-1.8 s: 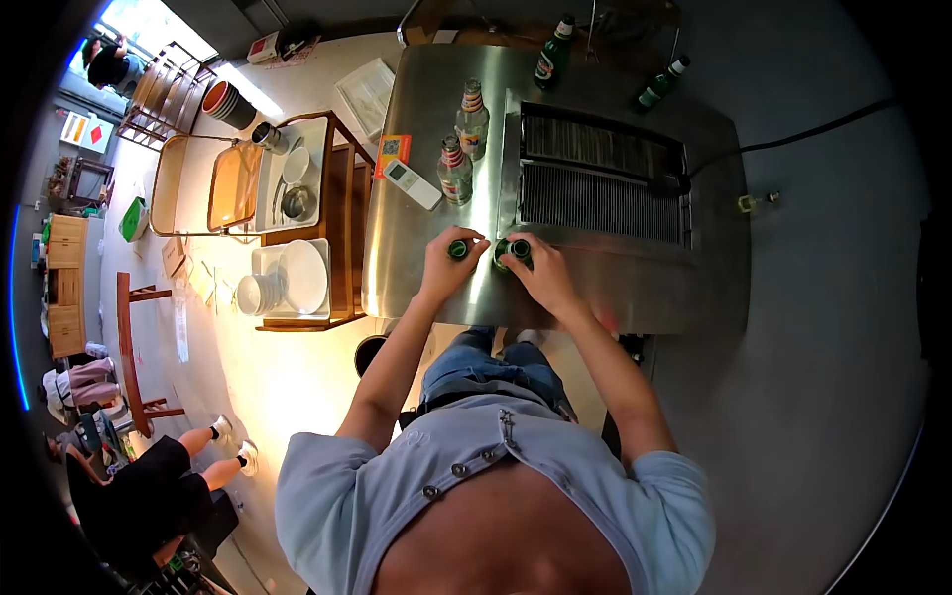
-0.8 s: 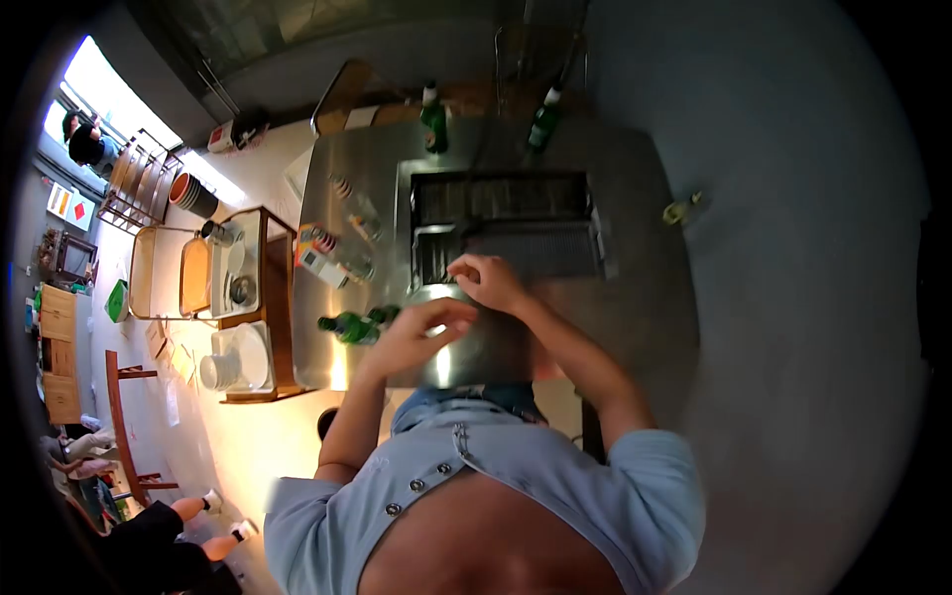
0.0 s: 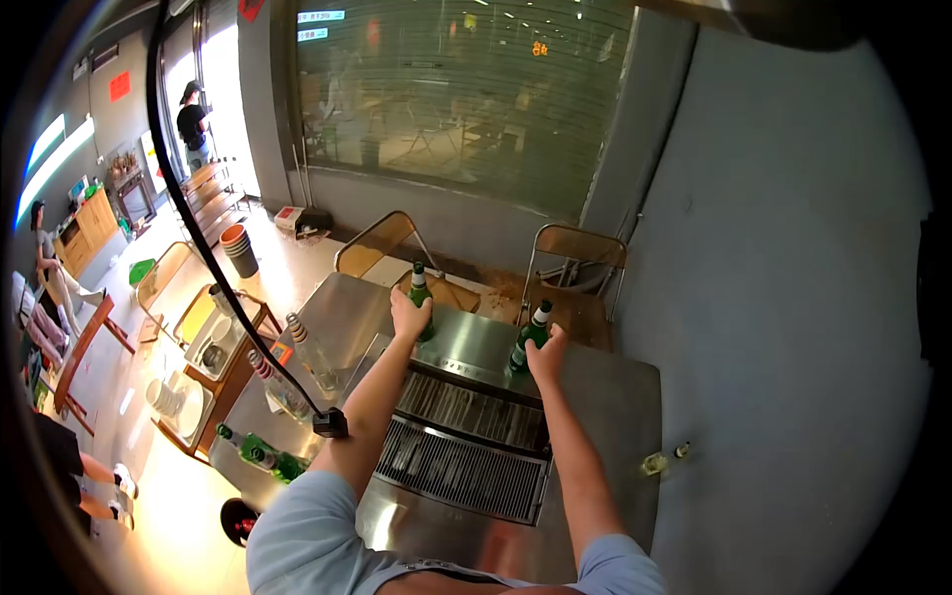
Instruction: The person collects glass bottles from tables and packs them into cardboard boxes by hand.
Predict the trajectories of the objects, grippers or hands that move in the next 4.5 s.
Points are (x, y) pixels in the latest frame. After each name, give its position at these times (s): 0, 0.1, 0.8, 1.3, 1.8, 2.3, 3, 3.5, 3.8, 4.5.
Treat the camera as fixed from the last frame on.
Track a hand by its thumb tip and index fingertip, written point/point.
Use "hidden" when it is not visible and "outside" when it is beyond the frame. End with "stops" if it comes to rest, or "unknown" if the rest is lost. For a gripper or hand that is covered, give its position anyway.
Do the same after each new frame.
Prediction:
green Tsingtao beer bottle: (421, 303) (421, 304) (445, 320) (472, 431) (366, 520) (254, 508) (233, 477) (215, 465) (215, 465) (220, 459)
green beer bottle: (530, 339) (529, 339) (525, 335) (518, 438) (407, 529) (284, 516) (251, 491) (243, 483) stops
left hand: (429, 300)/(395, 282) (433, 294)/(398, 274) (456, 306)/(444, 299) (498, 406)/(485, 403) (369, 498)/(362, 505) (245, 486)/(245, 494) (239, 466)/(234, 469) (213, 478)/(207, 422) (194, 411)/(221, 421) (228, 484)/(242, 453)
right hand: (529, 338)/(551, 326) (534, 329)/(562, 316) (525, 322)/(540, 316) (516, 416)/(534, 399) (395, 523)/(408, 505) (278, 514)/(284, 499) (249, 492)/(257, 480) (240, 481)/(282, 465) (257, 456)/(289, 452) (242, 488)/(247, 455)

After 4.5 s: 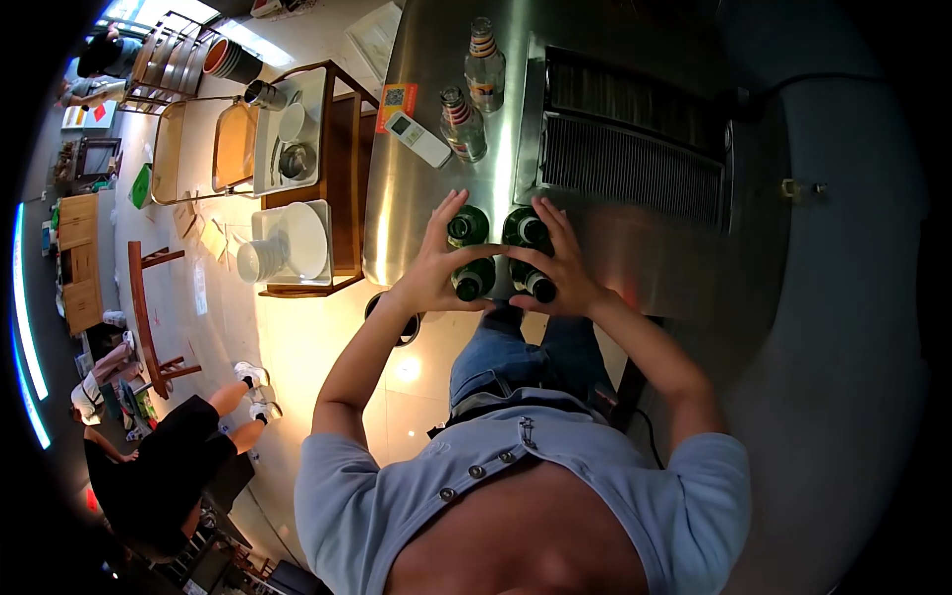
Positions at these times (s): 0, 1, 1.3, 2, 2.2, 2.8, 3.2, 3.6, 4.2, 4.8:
green beer bottle with blue-green label: (469, 226) (433, 351) (396, 474) (389, 590) (382, 592) outside (409, 588) (424, 572) (423, 564) (420, 562)
green beer bottle: (524, 228) (476, 315) (400, 423) (368, 560) (361, 566) (375, 584) (394, 577) (424, 560) (424, 535) hidden
green Tsingtao beer bottle: (473, 278) (463, 407) (428, 506) (394, 590) (382, 590) (387, 594) (399, 583) (415, 566) (416, 554) (415, 551)
green beer bottle: (530, 278) (494, 408) (432, 502) (372, 586) (358, 588) outside (385, 589) (414, 568) (412, 540) (424, 517)
left hand: (492, 303)/(499, 247) (468, 408)/(465, 402) (423, 512)/(415, 508) outside outside outside (400, 592)/(402, 594) (415, 574)/(418, 578) (415, 563)/(417, 567) (414, 562)/(416, 565)
right hand: (514, 296)/(509, 245) (488, 396)/(460, 389) (421, 487)/(400, 494) (367, 583)/(369, 587) (355, 586)/(359, 589) outside (385, 587)/(391, 590) (416, 567)/(420, 569) (421, 546)/(424, 546) (437, 525)/(439, 522)

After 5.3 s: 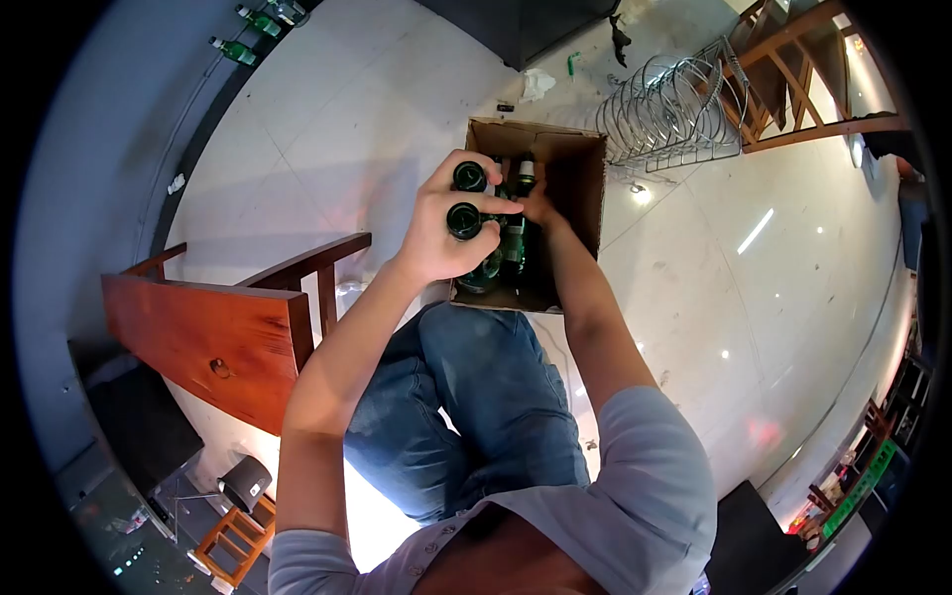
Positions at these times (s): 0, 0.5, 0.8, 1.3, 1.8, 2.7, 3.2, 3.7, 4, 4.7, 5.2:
green beer bottle with blue-green label: (479, 184) (497, 170) (528, 206) (553, 229) (553, 229) (565, 232) stops
green Tsingtao beer bottle: (474, 256) (489, 246) (513, 233) (502, 223) (506, 233) (513, 230) (517, 242) stops
cardboard beer box: (530, 216) (530, 216) (530, 216) (530, 216) (530, 216) (530, 216) (530, 216) (524, 218) (525, 218) (304, 561) hidden
left hand: (487, 227)/(514, 209) (508, 209)/(525, 197) (525, 178)/(524, 154) (510, 173)/(517, 177) (514, 171)/(522, 174) (523, 170)/(491, 149) (463, 210)/(444, 186) (464, 230)/(461, 223) (451, 237)/(449, 234) outside/(239, 586) (115, 543)/(124, 542)
right hand: (504, 198)/(534, 178) (511, 197)/(526, 185) (510, 228)/(508, 173) (534, 237)/(562, 202) (542, 225)/(558, 210) (481, 240)/(506, 190) (478, 229)/(525, 204) (565, 216)/(589, 186) (595, 228)/(604, 225) (658, 561)/(685, 425) unknown

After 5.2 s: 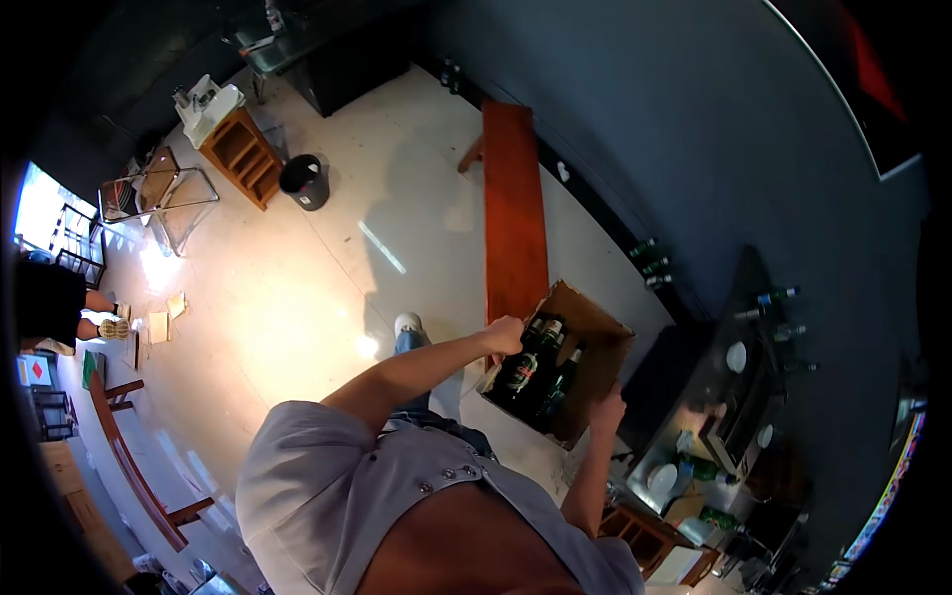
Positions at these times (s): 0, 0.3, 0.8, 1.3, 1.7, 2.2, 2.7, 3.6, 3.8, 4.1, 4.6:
green beer bottle with blue label: (446, 77) (446, 77) (446, 77) (446, 77) (446, 77) (446, 77) (446, 77) (450, 76) (451, 77) (454, 61) outside
green Tsingtao beer bottle: (454, 86) (454, 86) (454, 86) (454, 86) (454, 86) (454, 86) (454, 86) (454, 86) (459, 87) (460, 71) outside
cardboard beer box: (558, 364) (495, 198) (410, 55) outside outside outside outside outside stops
left hand: (514, 344)/(509, 347) (451, 196)/(447, 204) (373, 57)/(370, 64) outside outside outside outside (453, 69)/(452, 62) (454, 69)/(453, 65) (456, 50)/(455, 48) outside
right hand: (600, 392)/(612, 380) (557, 227)/(564, 212) (456, 58)/(459, 52) outside outside outside outside (455, 80)/(467, 73) (456, 80)/(464, 75) (459, 64)/(463, 60) outside

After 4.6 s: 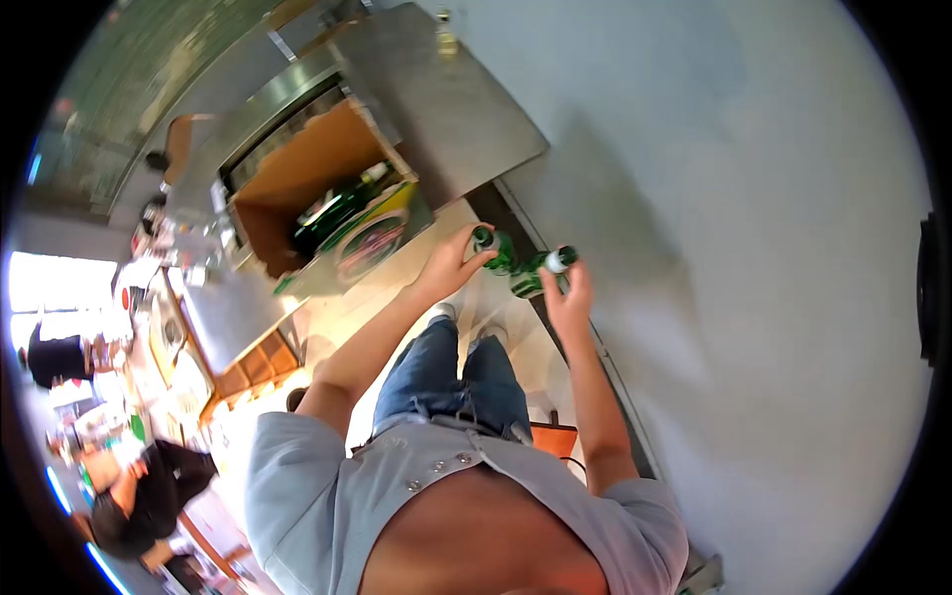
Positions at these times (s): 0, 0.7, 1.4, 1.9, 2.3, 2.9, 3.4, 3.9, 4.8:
green Tsingtao beer bottle: (327, 208) (327, 208) (327, 208) (327, 208) (327, 208) (332, 199) (313, 188) (303, 188) (303, 188)
green beer bottle with blue label: (495, 248) (270, 144) (356, 237) (393, 241) (389, 240) (388, 243) (388, 243) (388, 243) (365, 234)
green Tsingtao beer bottle: (537, 272) (403, 88) (337, 66) (340, 82) (343, 82) (338, 87) (334, 94) (330, 136) (356, 161)
left hand: (491, 255)/(488, 228) (232, 126)/(231, 87) (369, 185)/(376, 167) (403, 207)/(405, 196) (392, 200)/(393, 192) (339, 213)/(332, 182) (328, 201)/(324, 169) (325, 216)/(326, 217) (338, 229)/(338, 232)
right hand: (545, 272)/(561, 254) (372, 49)/outside (317, 40)/(337, 13) (327, 59)/(345, 33) (330, 56)/(351, 37) (328, 59)/(348, 38) (325, 68)/(344, 47) (316, 120)/(334, 104) (347, 137)/(363, 136)

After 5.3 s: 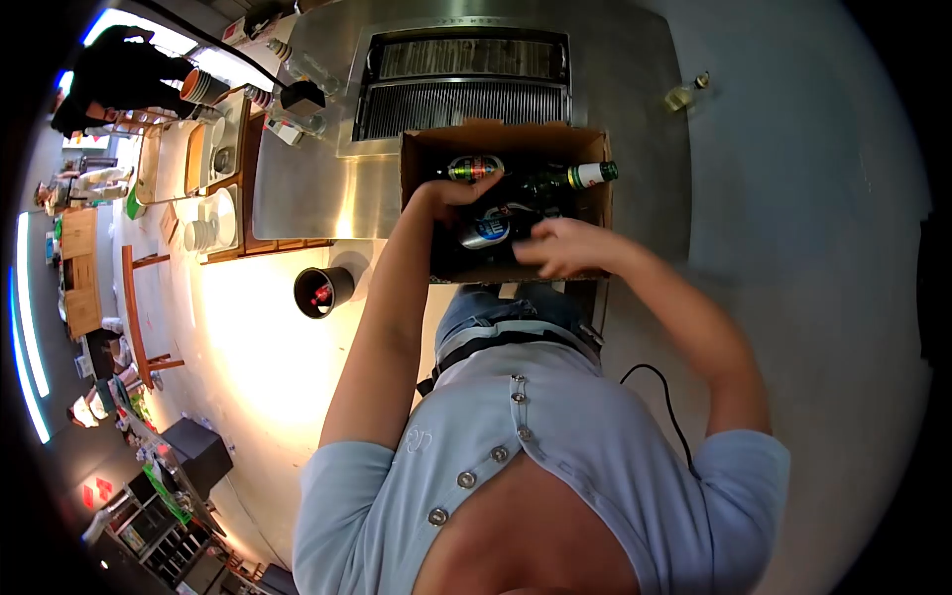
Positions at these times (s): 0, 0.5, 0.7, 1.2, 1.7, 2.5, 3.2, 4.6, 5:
green beer bottle with blue label: (492, 228) (493, 233) (493, 235) (506, 236) (503, 250) (496, 247) (497, 234) (351, 239) (351, 239)
green Tsingtao beer bottle: (553, 180) (522, 194) (530, 189) (490, 198) (491, 216) (487, 206) (494, 191) (356, 192) (356, 192)
cardboard beer box: (506, 202) (506, 202) (506, 202) (506, 202) (506, 202) (506, 202) (506, 202) (295, 212) (259, 201)
left hand: (504, 174)/(481, 191) (482, 224)/(474, 221) (502, 228)/(490, 218) (499, 261)/(492, 223) (490, 268)/(479, 247) (486, 263)/(486, 235) (490, 247)/(487, 221) (249, 222)/(251, 227) (232, 176)/(233, 178)
right hand: (519, 263)/(533, 252) (542, 205)/(529, 166) (550, 196)/(545, 160) (504, 212)/(507, 176) (506, 231)/(500, 188) (508, 226)/(491, 190) (508, 222)/(501, 190) (383, 195)/(395, 167) (267, 150)/(275, 116)

